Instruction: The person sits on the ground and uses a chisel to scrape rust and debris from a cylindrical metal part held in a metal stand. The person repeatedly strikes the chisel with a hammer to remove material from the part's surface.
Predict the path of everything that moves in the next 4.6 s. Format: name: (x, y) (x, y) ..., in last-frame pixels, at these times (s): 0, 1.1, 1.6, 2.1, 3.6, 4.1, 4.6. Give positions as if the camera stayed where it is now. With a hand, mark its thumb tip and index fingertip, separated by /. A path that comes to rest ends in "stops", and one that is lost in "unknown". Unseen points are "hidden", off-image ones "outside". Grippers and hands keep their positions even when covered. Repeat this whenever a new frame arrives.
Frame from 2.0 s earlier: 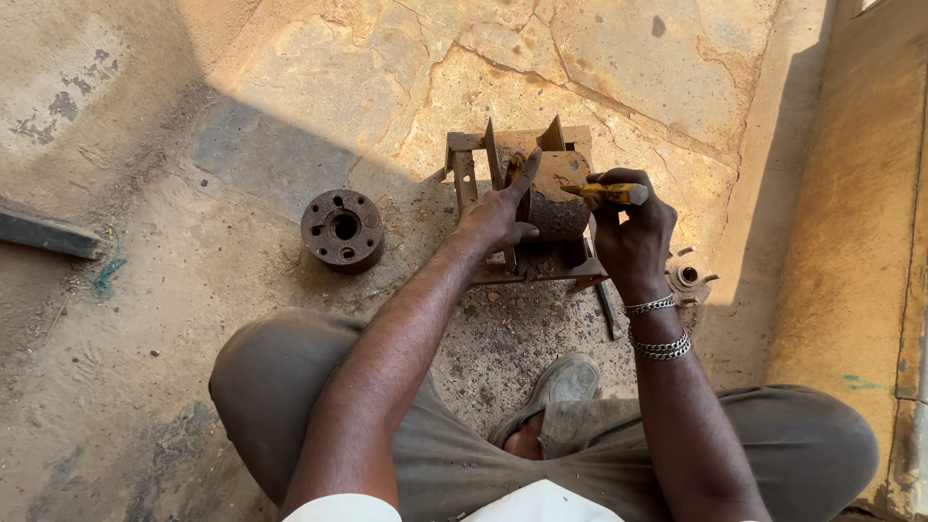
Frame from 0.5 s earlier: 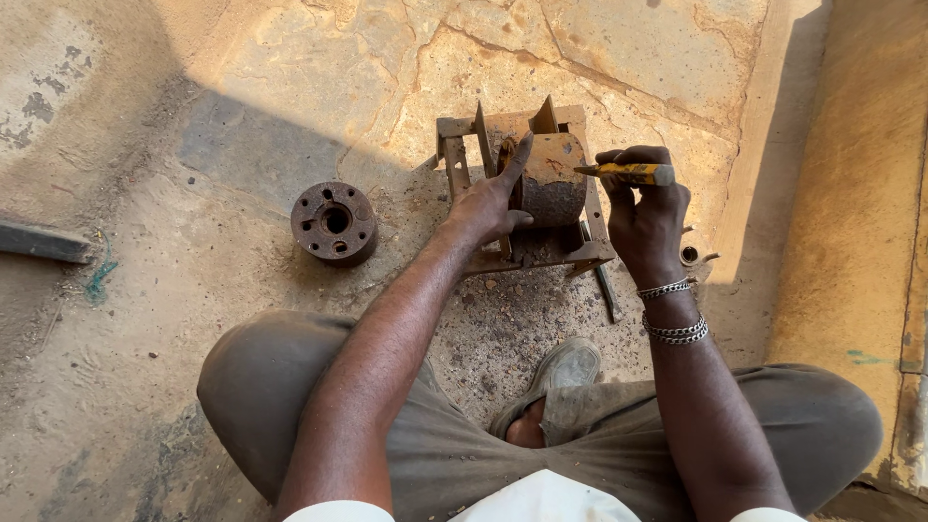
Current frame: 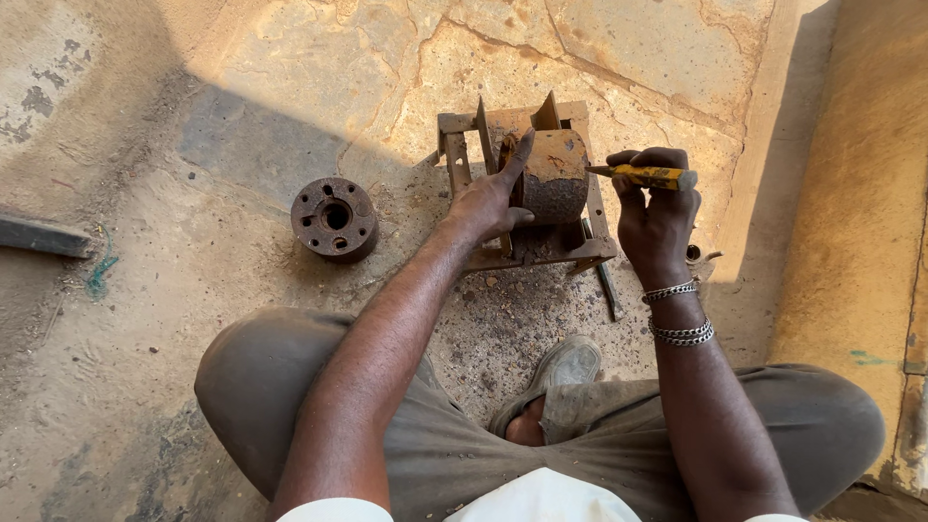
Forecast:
yellow chisel: (641, 175) (619, 178) (617, 190) (597, 229) (596, 162) (604, 170) (613, 175)
left hand: (533, 217)/(520, 131) (534, 218)/(522, 133) (535, 216)/(522, 132) (533, 214)/(521, 128) (532, 179)/(508, 112) stops
right hand: (612, 166)/(625, 157) (596, 181)/(606, 171) (594, 186)/(601, 178) (574, 217)/(581, 208) (576, 163)/(585, 152) (578, 166)/(588, 153) (573, 170)/(583, 156)

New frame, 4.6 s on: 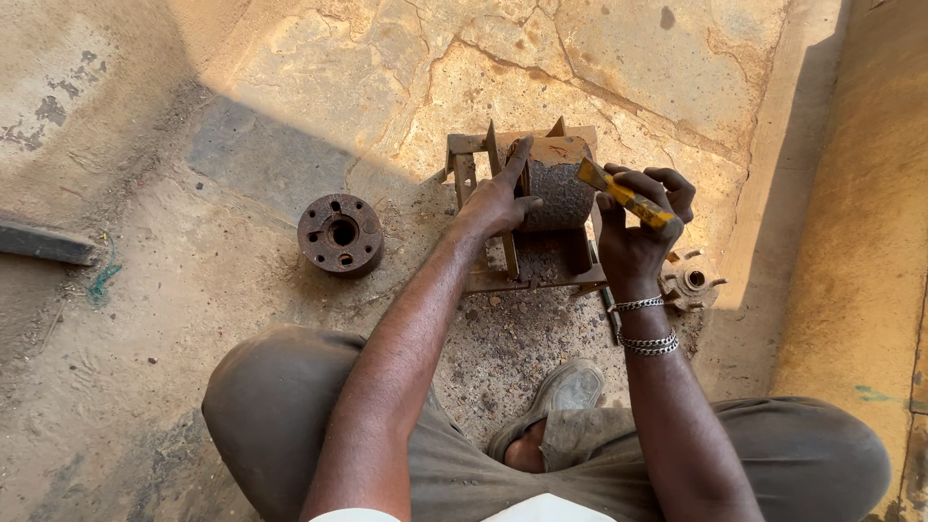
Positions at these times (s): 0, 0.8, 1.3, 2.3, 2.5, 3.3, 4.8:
yellow chisel: (625, 197) (610, 224) (597, 209) (615, 189) (616, 197) (614, 188) (612, 189)
left hand: (541, 200)/(520, 137) (539, 197)/(518, 130) (537, 201)/(517, 137) (539, 207)/(517, 145) (541, 208)/(520, 141) (536, 212)/(515, 145) (539, 243)/(538, 152)
right hand: (586, 191)/(597, 178) (577, 217)/(592, 201) (578, 209)/(593, 196) (590, 189)/(606, 179) (587, 190)/(601, 180) (591, 191)/(606, 180) (603, 189)/(618, 168)

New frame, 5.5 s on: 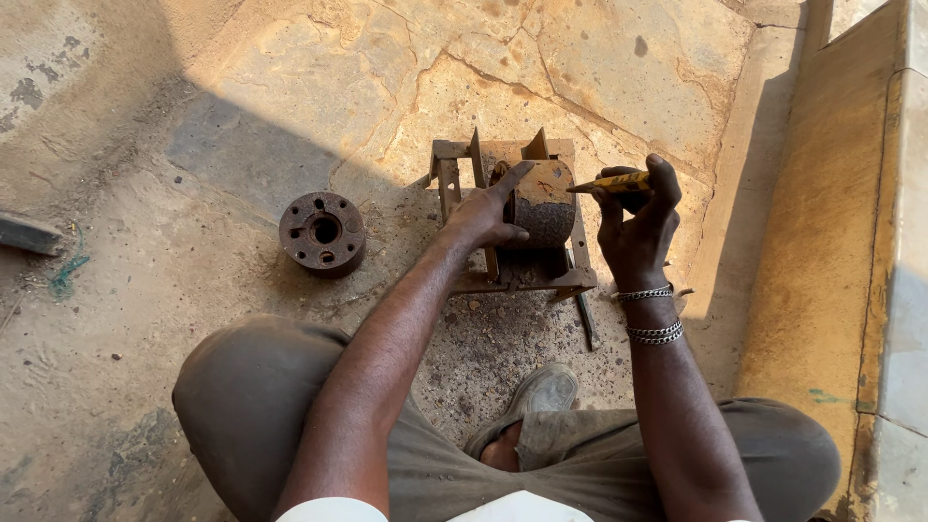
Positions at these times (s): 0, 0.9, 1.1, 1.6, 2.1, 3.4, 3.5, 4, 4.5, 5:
yellow chisel: (612, 184) (578, 191) (571, 191) (557, 197) (549, 185) (551, 180) (571, 178) (564, 183) (556, 184) (592, 187)
right hand: (594, 186)/(641, 162) (580, 193)/(616, 167) (575, 193)/(607, 171) (561, 202)/(588, 179) (558, 193)/(581, 162) (551, 189)/(580, 148) (557, 175)/(596, 144) (555, 181)/(587, 153) (551, 186)/(581, 151) (576, 183)/(612, 157)

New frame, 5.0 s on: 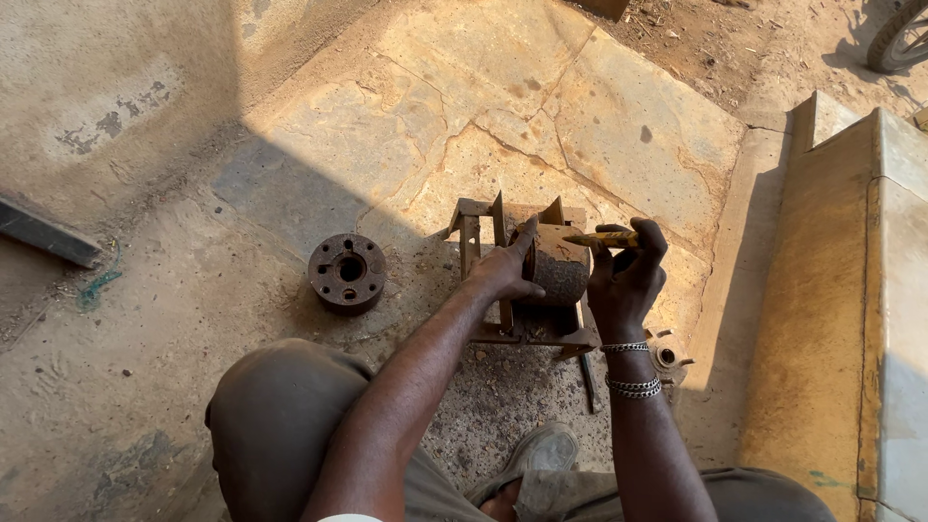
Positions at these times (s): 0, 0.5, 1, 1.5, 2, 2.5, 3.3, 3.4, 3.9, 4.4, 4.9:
yellow chisel: (602, 239) (612, 244) (617, 244) (625, 242) (635, 249) (633, 248) (604, 247) (615, 247) (601, 244) stops
right hand: (586, 235)/(620, 214) (597, 240)/(629, 226) (602, 239)/(634, 225) (611, 236)/(644, 221) (620, 242)/(655, 229) (616, 241)/(650, 229) (619, 249)/(646, 226) (613, 246)/(643, 225) (601, 240)/(629, 221) (602, 248)/(628, 229) (592, 239)/(622, 221)

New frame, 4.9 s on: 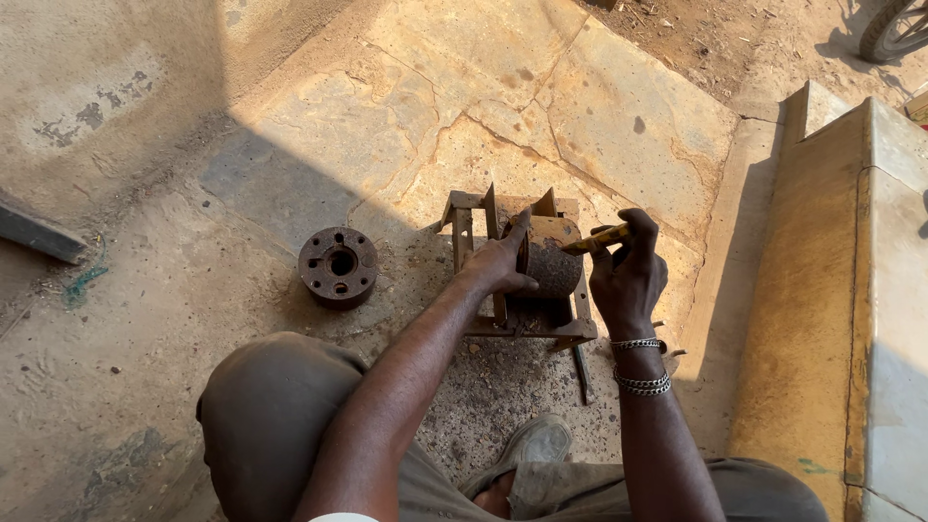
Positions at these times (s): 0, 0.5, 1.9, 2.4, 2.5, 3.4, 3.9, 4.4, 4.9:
yellow chisel: (597, 239) (578, 233) (567, 236) (561, 236) (574, 234) (585, 250) (597, 257) stops
left hand: (538, 286)/(518, 204) (539, 289)/(521, 205) (539, 290)/(522, 209) (541, 290)/(526, 208) (540, 289)/(524, 207) (536, 273)/(533, 213) (519, 263)/(525, 215) (521, 267)/(525, 215) (511, 262)/(527, 215)
right hand: (590, 236)/(621, 218) (576, 233)/(602, 212) (573, 241)/(602, 219) (565, 243)/(592, 221) (568, 235)/(598, 220) (585, 243)/(621, 220) (593, 251)/(639, 234) stops

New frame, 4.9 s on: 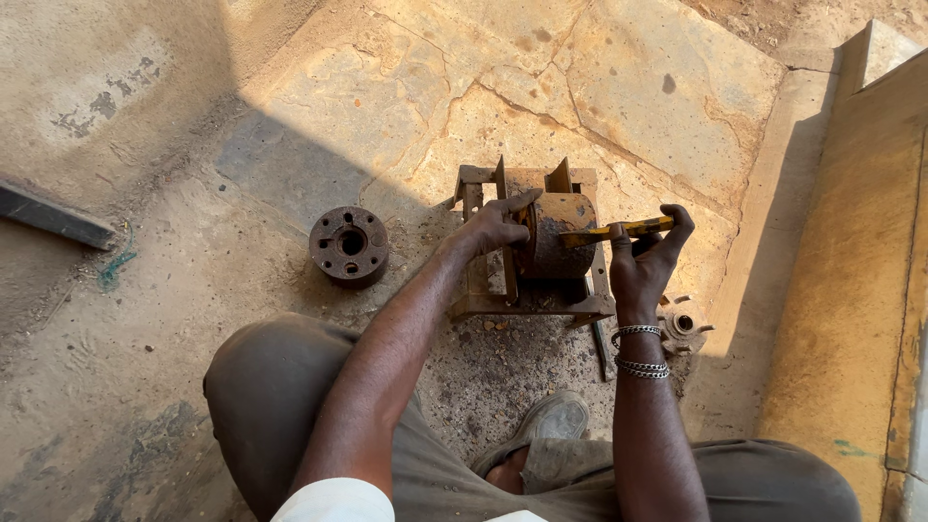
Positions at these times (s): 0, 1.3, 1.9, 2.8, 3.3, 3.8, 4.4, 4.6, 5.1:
yellow chisel: (616, 231) (616, 233) (618, 231) (608, 235) (610, 211) (757, 148) (624, 202) (616, 202) (612, 211)
rusty metal cylinder with flaking paint: (557, 235) (556, 236) (558, 234) (563, 238) (559, 222) (572, 249) (568, 221) (566, 220) (565, 230)
rusty metal stand: (529, 245) (529, 245) (529, 245) (529, 245) (532, 221) (528, 247) stops
left hand: (524, 239)/(540, 188) (532, 225)/(538, 192) (527, 221)/(537, 193) (521, 233)/(539, 186) (532, 306)/(537, 280) (556, 297)/(563, 239) (535, 294)/(556, 250) (535, 293)/(559, 250) (539, 304)/(553, 260)
right hand: (613, 224)/(664, 206) (613, 227)/(663, 210) (614, 225)/(666, 209) (597, 227)/(644, 215) (598, 207)/(649, 190) (754, 147)/(793, 131) (618, 208)/(639, 180) (615, 211)/(633, 182) (608, 218)/(621, 194)

